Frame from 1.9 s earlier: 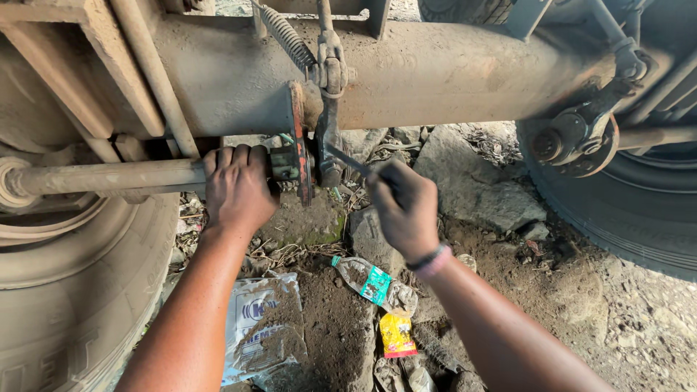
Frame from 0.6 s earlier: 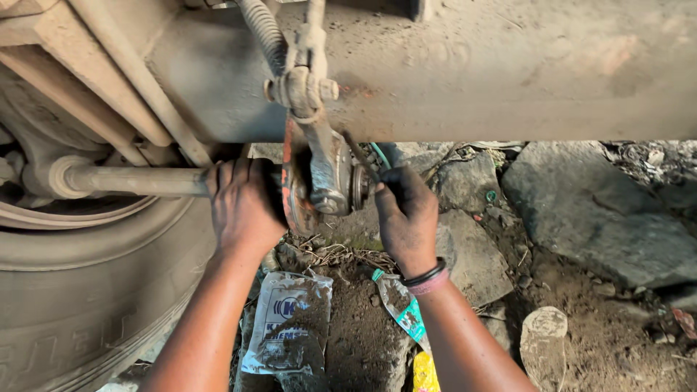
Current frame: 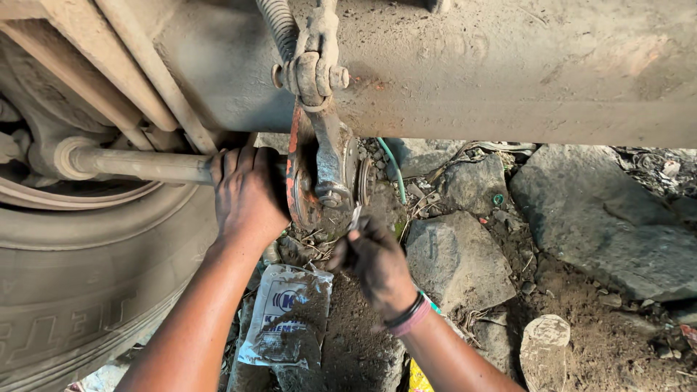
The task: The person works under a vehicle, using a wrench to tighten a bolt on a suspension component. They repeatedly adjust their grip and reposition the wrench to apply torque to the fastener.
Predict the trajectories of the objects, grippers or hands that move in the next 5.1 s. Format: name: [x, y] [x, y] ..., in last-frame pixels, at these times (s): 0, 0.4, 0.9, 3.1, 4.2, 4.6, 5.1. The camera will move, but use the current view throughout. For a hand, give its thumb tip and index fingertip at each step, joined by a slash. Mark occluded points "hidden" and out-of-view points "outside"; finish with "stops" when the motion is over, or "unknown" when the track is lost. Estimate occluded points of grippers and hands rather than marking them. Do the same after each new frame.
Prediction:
thin flat metal blade: [353, 226] [346, 244] [349, 249] hidden hidden hidden [400, 294]
left hand: [293, 180]/[271, 153] [290, 178]/[267, 146] [300, 173]/[270, 142] [237, 232]/[227, 208] [258, 180]/[257, 155] [269, 173]/[253, 158] [263, 179]/[252, 161]
right hand: [355, 228]/[351, 230] [344, 248]/[344, 252] [345, 264]/[342, 265] [324, 316]/[324, 309] [421, 280]/[420, 276] [419, 281]/[417, 271] [398, 308]/[402, 308]

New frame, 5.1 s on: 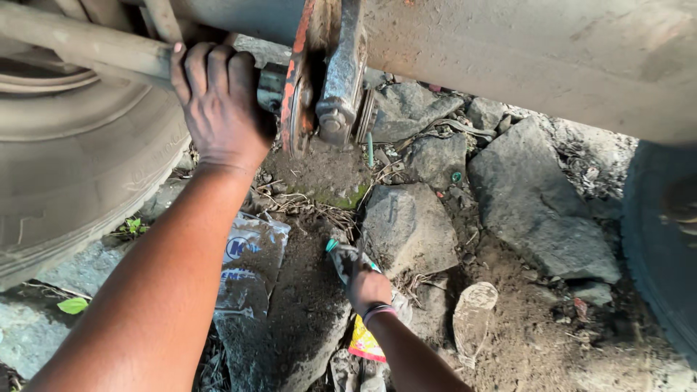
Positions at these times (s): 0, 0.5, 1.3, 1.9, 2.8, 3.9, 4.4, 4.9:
thin flat metal blade: [358, 261] [363, 261] [376, 259] [396, 226] hidden [354, 279] [361, 254] [390, 256]
clear plastic bottle with teal label: [362, 272] [362, 272] [345, 289] [355, 239] [339, 230] [291, 216] [344, 225] [301, 199]
left hand: [251, 97]/[244, 71] [233, 127]/[230, 62] [332, 269]/[328, 255] [315, 270]/[311, 272] [328, 271]/[327, 273] [287, 245]/[290, 248] [328, 273]/[333, 271] [300, 254]/[302, 253]
right hand: [355, 274]/[358, 275] [369, 253]/[371, 254] [384, 270]/[381, 269] [401, 235]/[401, 233] [382, 265]/[381, 256] [366, 288]/[354, 277] [377, 255]/[370, 259] [397, 257]/[391, 262]

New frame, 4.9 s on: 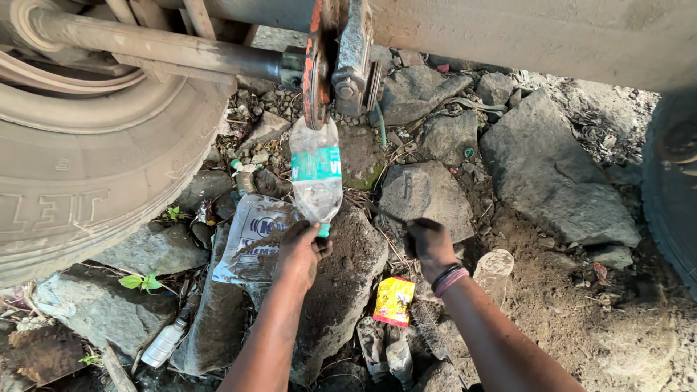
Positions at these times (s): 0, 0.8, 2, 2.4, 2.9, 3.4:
thin flat metal blade: [402, 222] [387, 211] [444, 126] [413, 66] [415, 42] [412, 24]
clear plastic bottle with teal label: [316, 171] [347, 220] stops
left hand: [318, 222]/[320, 222] [293, 219]/[285, 219] [263, 2]/[267, 13] [279, 2]/[276, 13] [266, 18]/[265, 31] [277, 9]/[276, 20]
right hand: [408, 222]/[403, 227] [398, 212]/[392, 219] [456, 130]/[457, 130] [427, 77]/[431, 77] [412, 28]/[408, 36] [410, 12]/[404, 24]

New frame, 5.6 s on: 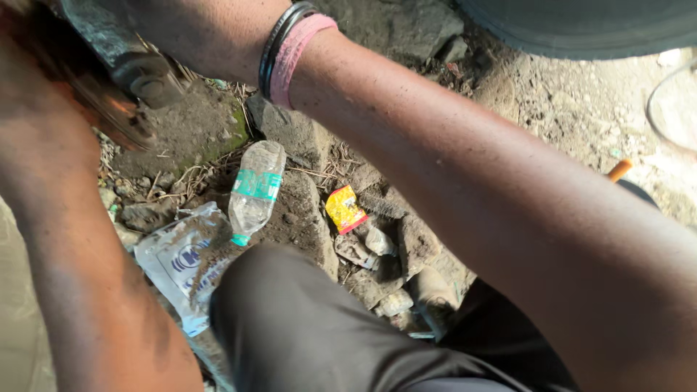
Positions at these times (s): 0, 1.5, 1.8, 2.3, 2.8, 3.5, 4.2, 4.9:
thin flat metal blade: hidden [225, 1] outside [224, 15] [233, 9] outside [216, 1] outside
right hand: [132, 20]/[134, 22] [195, 5]/[206, 34] outside [206, 24]/[219, 49] [200, 3]/[198, 37] outside/[191, 26] [196, 2]/[196, 19] [194, 2]/[194, 21]

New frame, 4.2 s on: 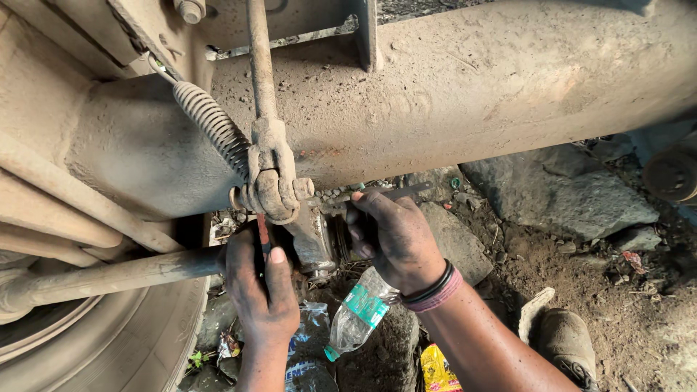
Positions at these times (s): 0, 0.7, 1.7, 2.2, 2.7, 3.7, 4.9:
thin flat metal blade: [376, 197] [384, 196] [384, 194] [381, 186] [374, 187] [375, 191] [362, 238]
right hand: [361, 194]/[354, 206] [359, 194]/[352, 205] [357, 193]/[351, 207] [351, 190]/[351, 207] [351, 195]/[355, 211] [352, 190]/[352, 203] [324, 216]/[331, 224]

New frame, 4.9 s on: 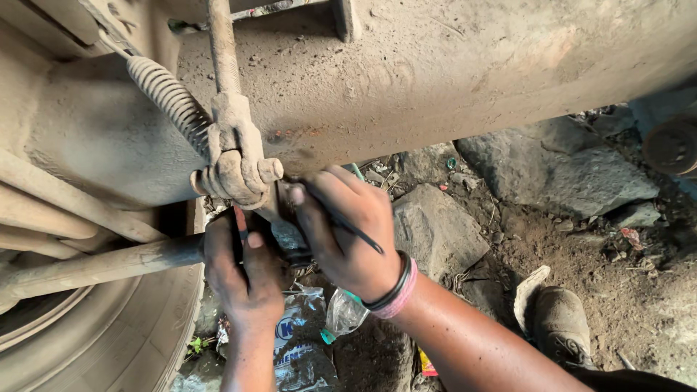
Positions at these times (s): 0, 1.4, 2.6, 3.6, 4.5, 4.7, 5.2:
thin flat metal blade: [340, 221] [300, 208] [344, 198] [342, 238] [361, 249] [364, 262] [341, 275]
left hand: [247, 237]/[239, 216] [248, 237]/[236, 219] [249, 239]/[225, 219] [259, 237]/[257, 234] [262, 237]/[257, 231] [260, 238]/[254, 231] [273, 262]/[266, 250]
right hand: [298, 199]/[307, 207] [324, 196]/[300, 228] [327, 180]/[314, 202] [307, 225]/[302, 234] [309, 225]/[311, 226] [304, 234]/[309, 232] [308, 247]/[308, 231]

